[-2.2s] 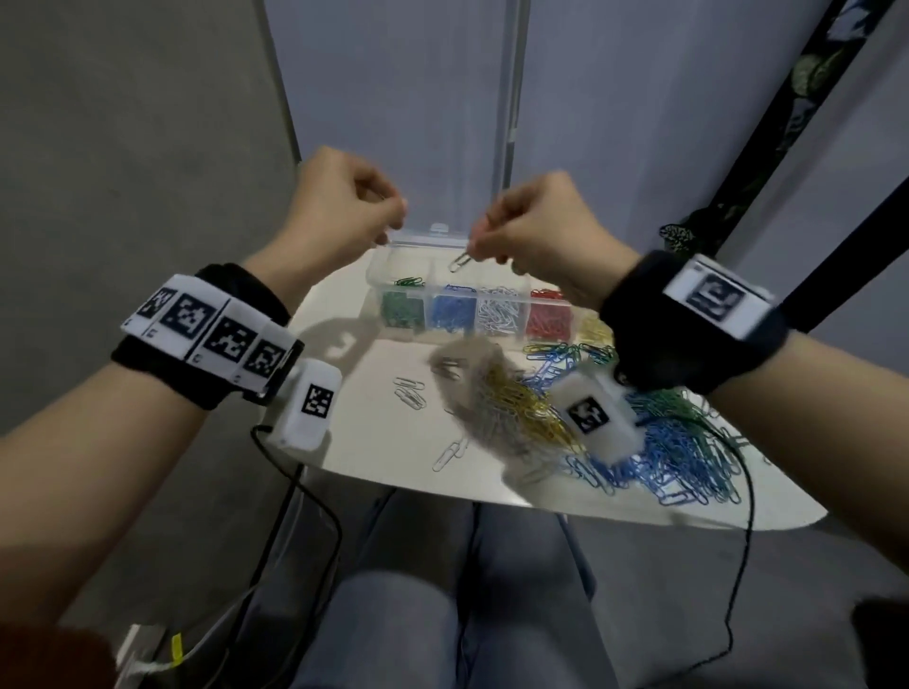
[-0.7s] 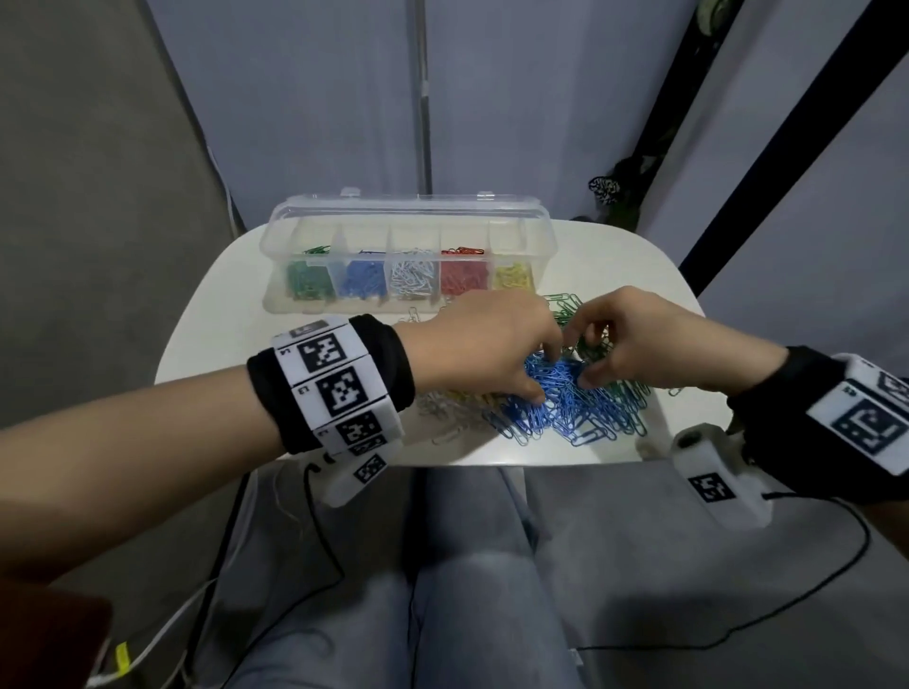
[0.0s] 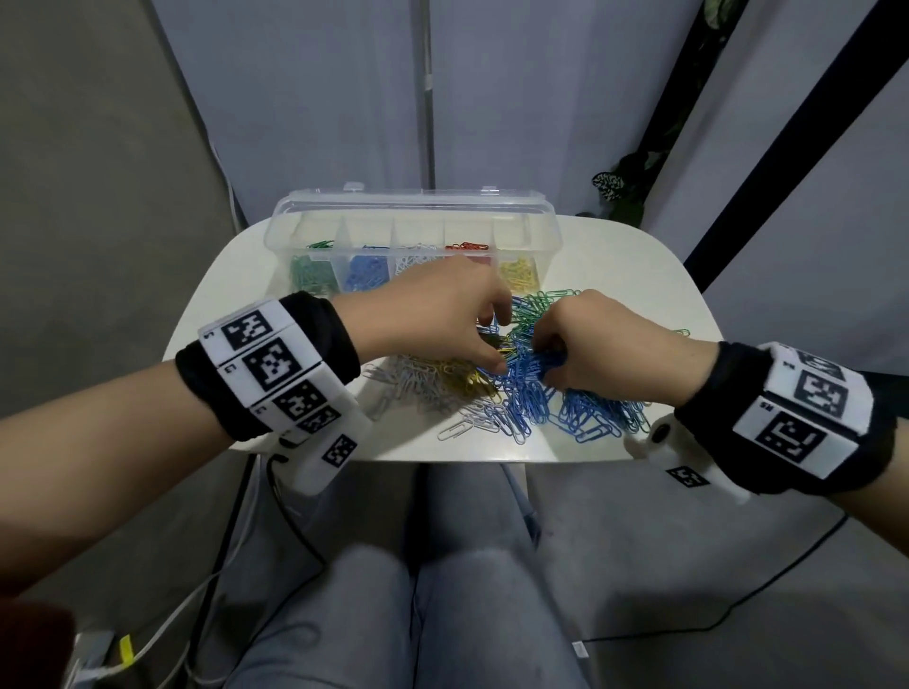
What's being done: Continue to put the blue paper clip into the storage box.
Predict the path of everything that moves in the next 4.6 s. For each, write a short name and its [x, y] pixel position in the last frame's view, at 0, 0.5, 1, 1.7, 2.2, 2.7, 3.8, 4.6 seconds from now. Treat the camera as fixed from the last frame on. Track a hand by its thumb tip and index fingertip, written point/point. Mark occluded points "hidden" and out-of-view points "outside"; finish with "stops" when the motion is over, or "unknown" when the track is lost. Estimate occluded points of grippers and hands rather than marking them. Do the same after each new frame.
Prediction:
bunch of blue paper clips: [550, 355] [551, 346] [516, 281] [357, 247] hidden hidden hidden hidden
left hand: [514, 368]/[510, 321] [491, 349]/[487, 303] [415, 304]/[410, 271] [342, 333]/[340, 293] [489, 360]/[489, 309] [535, 413]/[562, 347] [514, 303]/[520, 271] [382, 221]/[366, 193]
right hand: [546, 375]/[547, 362] [547, 351]/[540, 339] [518, 283]/[515, 275] [360, 216]/[377, 207] [552, 319]/[554, 296] [598, 390]/[605, 353] [595, 388]/[603, 355] [608, 359]/[613, 329]

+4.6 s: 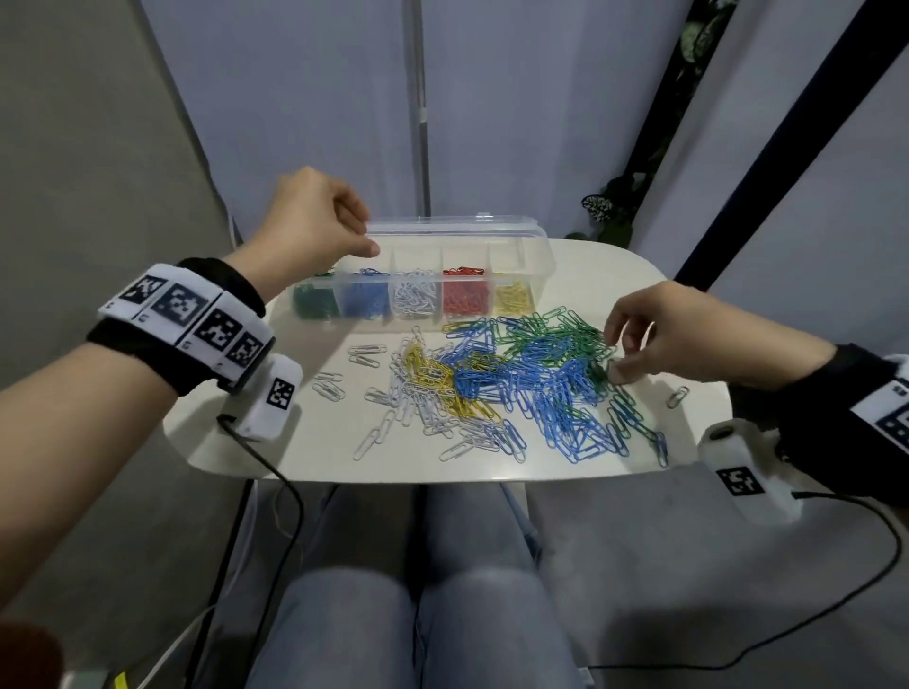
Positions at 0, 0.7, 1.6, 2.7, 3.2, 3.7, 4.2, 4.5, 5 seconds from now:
bunch of blue paper clips: hidden hidden [530, 376] [359, 242] hidden hidden hidden hidden hidden
bunch of blue paper clips: hidden hidden hidden hidden hidden [517, 380] [521, 364] [516, 336] [492, 345]
left hand: [383, 251]/[366, 224] [538, 427]/[582, 406] [532, 376]/[534, 366] [357, 251]/[349, 247] [439, 270]/[435, 248] [504, 403]/[529, 363] [506, 367]/[512, 363] [496, 348]/[494, 338] [486, 355]/[488, 350]
right hand: [604, 378]/[607, 349] [643, 442]/[632, 435] [562, 385]/[551, 352] [540, 372]/[533, 369] [552, 367]/[545, 345] [565, 402]/[546, 366] [557, 391]/[545, 363] [536, 358]/[533, 335] [493, 344]/[487, 330]

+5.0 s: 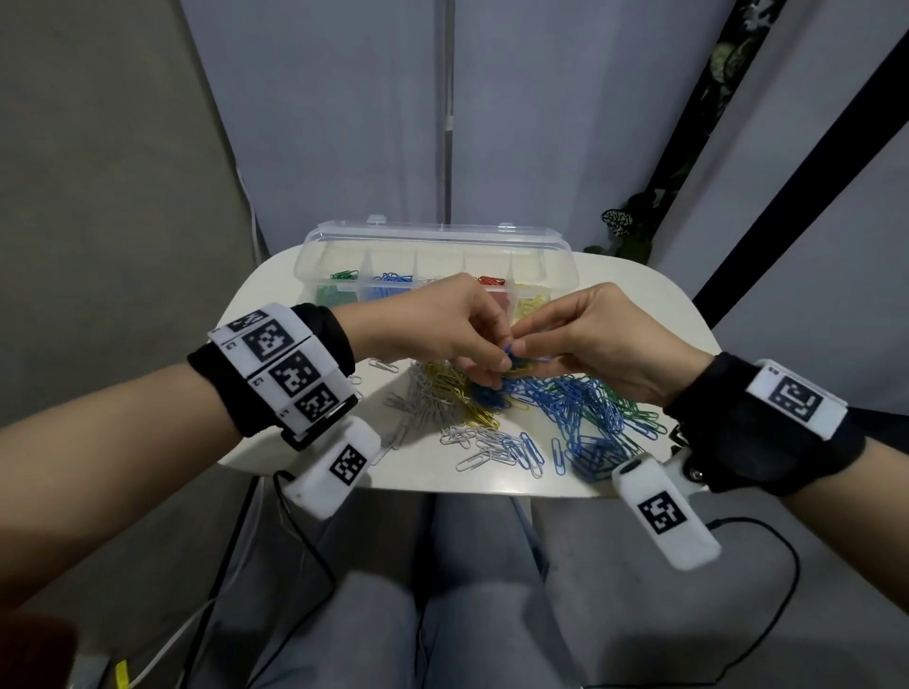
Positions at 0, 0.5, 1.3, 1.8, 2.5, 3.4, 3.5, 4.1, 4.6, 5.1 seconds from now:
bunch of blue paper clips: [513, 357] [483, 349] [382, 255] hidden hidden hidden hidden hidden hidden hidden
yellow paper clip: hidden [483, 333] [357, 340] [404, 284] hidden hidden hidden hidden hidden hidden
bunch of blue paper clips: hidden hidden hidden hidden hidden [564, 385] [562, 382] [566, 343] [543, 337] [534, 344]
left hand: [506, 366]/[508, 362] [469, 366]/[482, 332] [343, 334]/[348, 300] [406, 290]/[392, 255] [499, 400]/[504, 344] [502, 390]/[500, 362] [509, 389]/[508, 354] [532, 360]/[530, 331] [522, 349]/[522, 337] [469, 367]/[474, 355]
right hand: [515, 356]/[508, 342] [498, 355]/[497, 341] [385, 244]/[384, 237] [411, 299]/[416, 288] [549, 264]/[562, 248] [557, 406]/[549, 389] [557, 400]/[546, 392] [573, 357]/[559, 348] [546, 354]/[529, 350] [530, 343]/[523, 345]

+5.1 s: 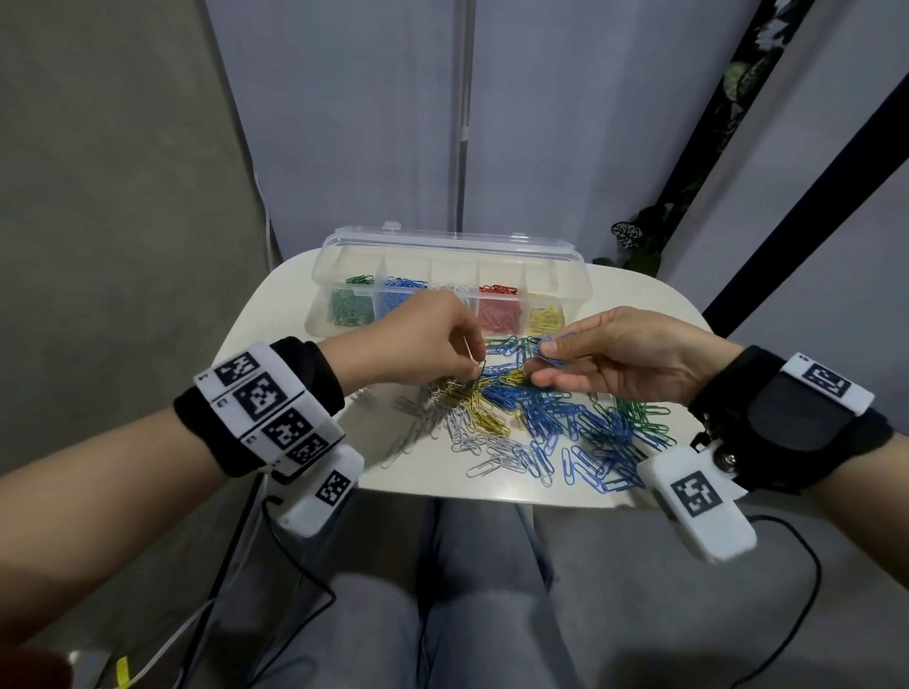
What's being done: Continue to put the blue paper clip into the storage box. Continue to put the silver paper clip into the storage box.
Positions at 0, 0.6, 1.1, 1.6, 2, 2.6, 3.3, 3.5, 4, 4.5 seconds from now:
bunch of blue paper clips: [547, 354] [431, 266] [400, 280] hidden hidden hidden hidden hidden hidden hidden
bunch of silver paper clips: hidden hidden hidden [368, 394] [401, 370] [411, 341] [447, 284] hidden hidden hidden
left hand: [481, 374]/[486, 362] [392, 341]/[392, 331] [375, 353]/[377, 339] [360, 409]/[404, 339] [400, 378]/[403, 360] [413, 354]/[406, 350] [474, 284]/[453, 276] [490, 250]/[460, 239] [402, 395]/[409, 358] [399, 382]/[399, 379]
right hand: [543, 352]/[536, 354] [428, 282]/[436, 279] [391, 250]/[416, 247] [468, 345]/[472, 335] [450, 374]/[454, 358] [463, 411]/[463, 364] [498, 394]/[500, 364] [483, 377]/[476, 342] [494, 380]/[482, 378] [483, 399]/[482, 387]

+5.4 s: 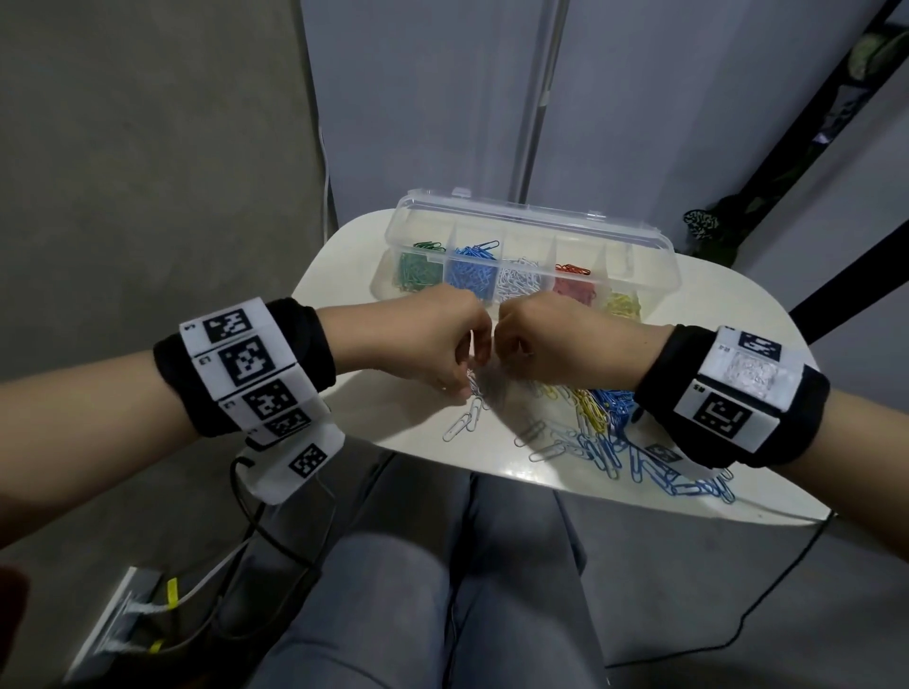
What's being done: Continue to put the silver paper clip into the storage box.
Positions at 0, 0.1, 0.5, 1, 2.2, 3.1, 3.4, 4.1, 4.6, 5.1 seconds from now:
bunch of silver paper clips: hidden hidden [494, 365] [488, 343] [509, 318] [537, 282] hidden hidden hidden hidden
left hand: [470, 394]/[481, 367] [474, 392]/[492, 359] [492, 383]/[518, 378] [477, 376]/[507, 350] [497, 317]/[498, 316] [534, 303]/[521, 290] [450, 343]/[457, 327] [466, 354]/[465, 351] [458, 354]/[457, 351] [538, 250]/[529, 233]
right hand: [505, 361]/[500, 362] [508, 359]/[501, 363] [520, 389]/[519, 365] [529, 357]/[533, 364] [548, 223]/[564, 231] [569, 320]/[565, 321] [549, 342]/[538, 342] [513, 368]/[484, 325] [512, 357]/[508, 364] [530, 351]/[548, 365]

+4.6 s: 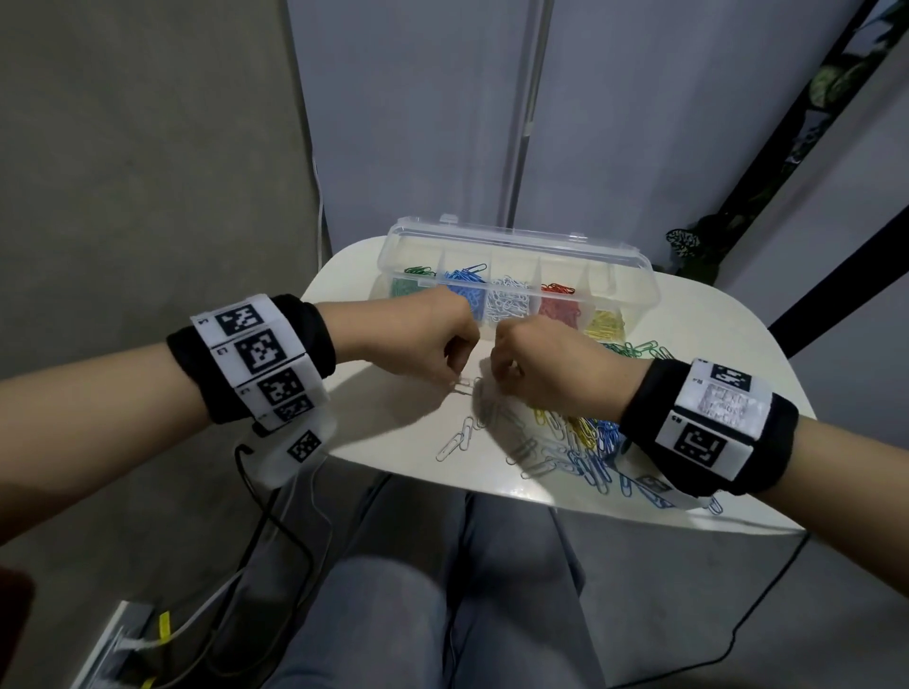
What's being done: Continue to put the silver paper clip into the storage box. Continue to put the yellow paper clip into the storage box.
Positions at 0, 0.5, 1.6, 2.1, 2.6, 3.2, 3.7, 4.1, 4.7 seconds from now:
bunch of silver paper clips: hidden hidden [477, 419] [484, 412] [484, 378] [490, 373] hidden hidden hidden
bunch of silver paper clips: hidden hidden [528, 454] [528, 454] [527, 426] [510, 386] hidden hidden hidden
left hand: [449, 375]/[448, 372] [523, 273]/[514, 258] [474, 414]/[491, 369] [478, 449]/[485, 378] [477, 403]/[500, 377] [481, 383]/[489, 371] [494, 272]/[494, 238] [522, 267]/[527, 234] [514, 270]/[502, 262]
right hand: [502, 376]/[498, 384] [518, 370]/[537, 384] [547, 284]/[555, 277] [559, 495]/[576, 456] [521, 477]/[494, 417] [525, 384]/[509, 388] [521, 252]/[530, 236] [536, 271]/[547, 271] [518, 436]/[480, 360]

